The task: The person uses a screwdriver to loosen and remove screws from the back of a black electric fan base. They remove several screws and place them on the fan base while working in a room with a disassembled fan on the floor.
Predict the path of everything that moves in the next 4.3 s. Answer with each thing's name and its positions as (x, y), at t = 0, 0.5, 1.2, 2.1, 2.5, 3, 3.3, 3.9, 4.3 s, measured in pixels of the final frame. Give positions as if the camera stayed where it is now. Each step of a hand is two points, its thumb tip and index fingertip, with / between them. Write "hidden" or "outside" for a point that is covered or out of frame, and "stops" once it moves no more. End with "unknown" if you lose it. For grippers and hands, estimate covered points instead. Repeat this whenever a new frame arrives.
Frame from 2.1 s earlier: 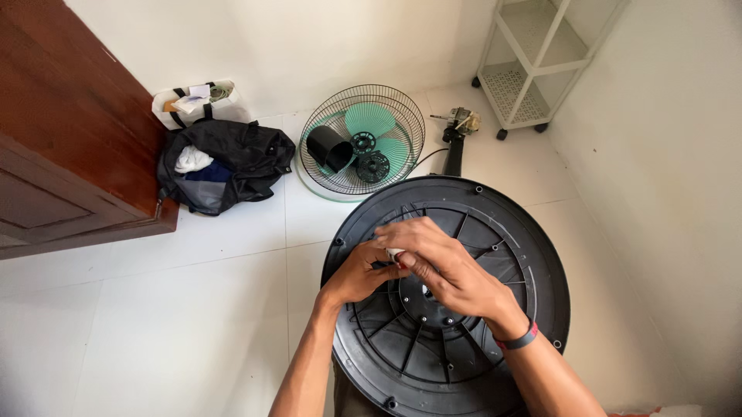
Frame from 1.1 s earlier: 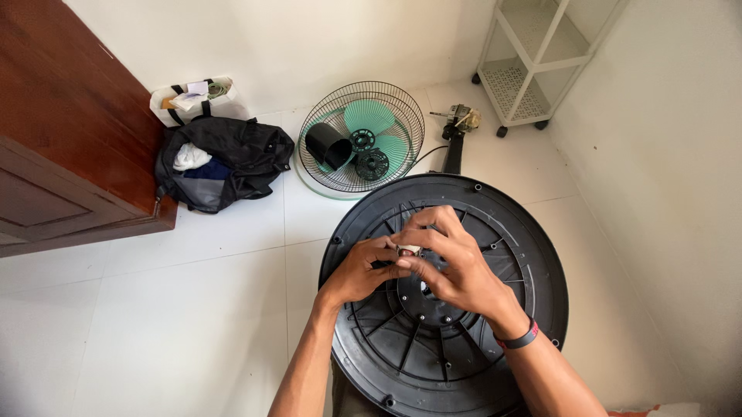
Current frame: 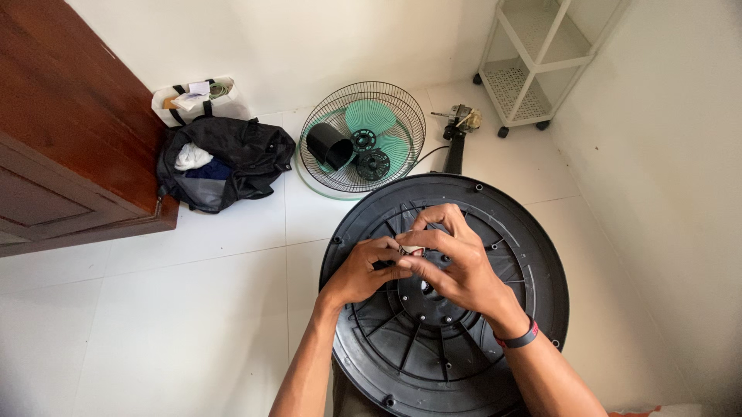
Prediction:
right hand: (400, 265)/(399, 239) (409, 254)/(399, 239) (409, 251)/(402, 235) (401, 263)/(402, 238) (401, 263)/(399, 241) (420, 253)/(404, 235) (420, 245)/(409, 222) (406, 258)/(400, 229) (407, 252)/(400, 231)

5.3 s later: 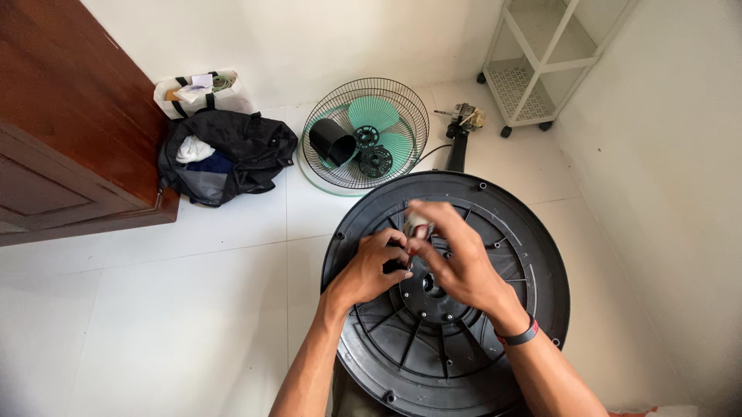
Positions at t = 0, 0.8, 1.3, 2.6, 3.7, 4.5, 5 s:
red and white screwdriver: (416, 236) (485, 203) (487, 207) (473, 216) (459, 212) (448, 221) (442, 214)
left hand: (410, 278)/(404, 265) (392, 245)/(392, 236) (392, 249)/(397, 236) (382, 274)/(381, 262) (393, 244)/(414, 239) (385, 265)/(371, 264) (399, 260)/(395, 254)
right hand: (412, 244)/(409, 207) (474, 208)/(480, 180) (473, 210)/(479, 180) (467, 224)/(465, 199) (451, 220)/(446, 197) (441, 206)/(450, 172) (436, 210)/(450, 178)

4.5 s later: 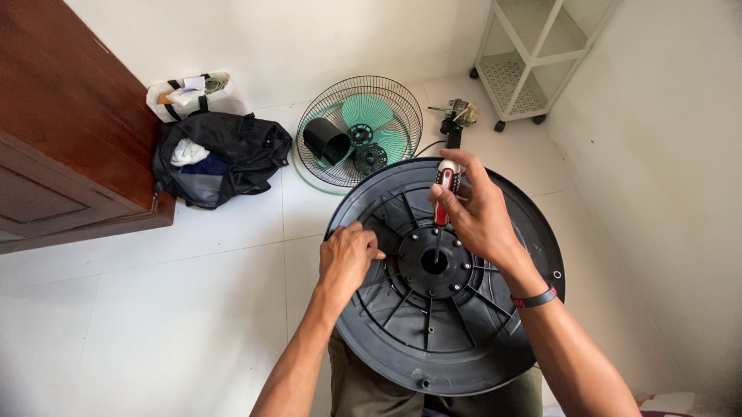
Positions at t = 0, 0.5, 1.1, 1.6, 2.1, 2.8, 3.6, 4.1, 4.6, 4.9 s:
red and white screwdriver: (443, 203) (436, 197) (435, 200) (437, 204) (431, 208) (422, 224) (420, 223) (422, 220) stops
left hand: (383, 251)/(370, 251) (396, 245)/(392, 240) (407, 250)/(410, 237) stops
right hand: (435, 189)/(443, 156) (431, 193)/(443, 162) (432, 198)/(444, 167) (431, 206)/(442, 175) (423, 215)/(431, 188) (417, 235)/(414, 215) (420, 234)/(412, 221) (415, 233)/(414, 219) (416, 230)/(416, 213) (413, 237)/(412, 211)

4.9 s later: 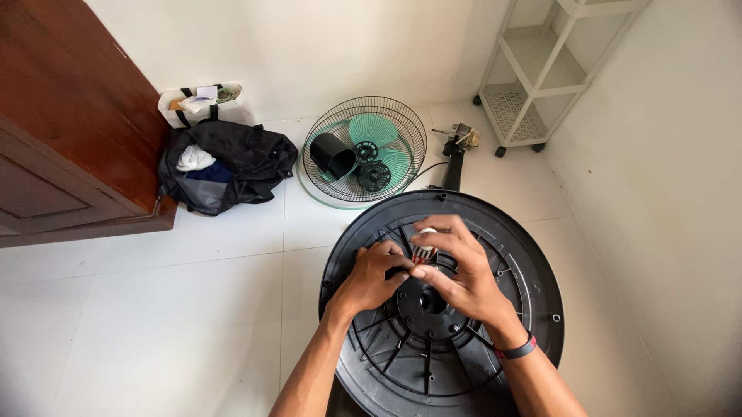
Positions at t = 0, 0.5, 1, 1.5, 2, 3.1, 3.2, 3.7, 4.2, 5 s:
left hand: (406, 277)/(410, 268) (406, 277)/(410, 269) (405, 278)/(408, 268) (409, 275)/(407, 270) (406, 276)/(410, 269) (403, 278)/(409, 268) (404, 277)/(409, 268) (383, 273)/(407, 259) (397, 257)/(404, 245) (402, 255)/(407, 242)
right hand: (416, 272)/(416, 246) (419, 262)/(415, 240) (414, 268)/(414, 239) (403, 276)/(406, 247) (420, 263)/(417, 242) (424, 256)/(422, 229) (430, 251)/(419, 229) (423, 259)/(417, 236) (428, 255)/(426, 236) (422, 254)/(423, 230)

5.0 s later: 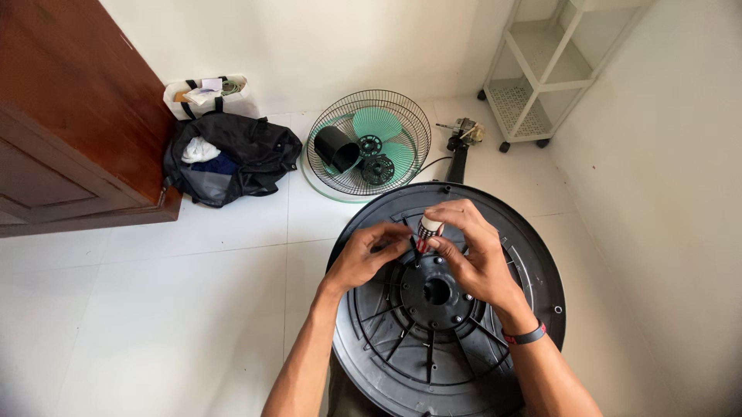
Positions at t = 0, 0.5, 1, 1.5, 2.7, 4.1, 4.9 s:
red and white screwdriver: (425, 235) (422, 233) (422, 232) (425, 233) (424, 232) (428, 232) (438, 217)
left hand: (407, 245)/(411, 233) (417, 231)/(429, 206) (414, 225)/(432, 204) (422, 234)/(429, 206) (437, 239)/(429, 214) (424, 230)/(429, 206) (408, 223)/(407, 197)
right hand: (427, 244)/(429, 219) (441, 229)/(423, 212) (425, 246)/(427, 210) (419, 254)/(425, 210) (422, 254)/(427, 221) (421, 253)/(424, 233) (427, 235)/(429, 212)

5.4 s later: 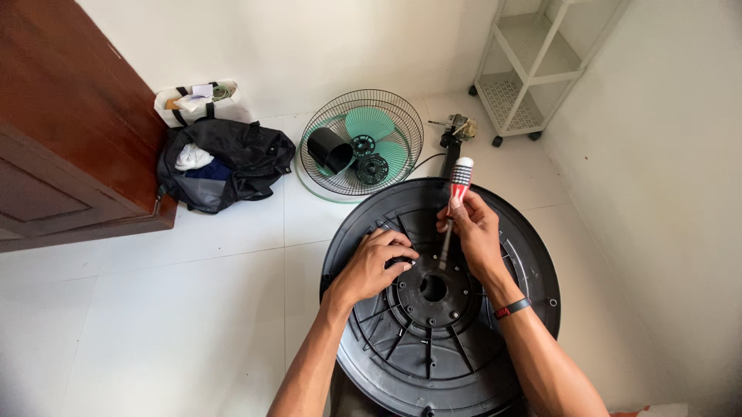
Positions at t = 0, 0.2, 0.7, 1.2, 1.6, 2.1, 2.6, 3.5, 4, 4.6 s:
red and white screwdriver: (456, 202) (450, 201) (444, 203) (443, 202) (441, 200) (433, 196) (448, 207) (440, 216) (432, 239) (436, 232)
left hand: (409, 267)/(414, 258) (410, 269)/(419, 260) (410, 258)/(413, 252) (396, 246)/(404, 236) (392, 247)/(405, 237) (381, 258)/(398, 243) (376, 252)/(397, 232) (379, 250)/(398, 232) (393, 245)/(396, 227) (447, 226)/(456, 205)
right hand: (454, 200)/(447, 195) (449, 202)/(439, 200) (443, 204)/(434, 199) (443, 205)/(433, 200) (441, 202)/(433, 201) (434, 199)/(427, 199) (443, 213)/(442, 197) (433, 228)/(432, 212) (433, 249)/(423, 242) (437, 240)/(425, 231)

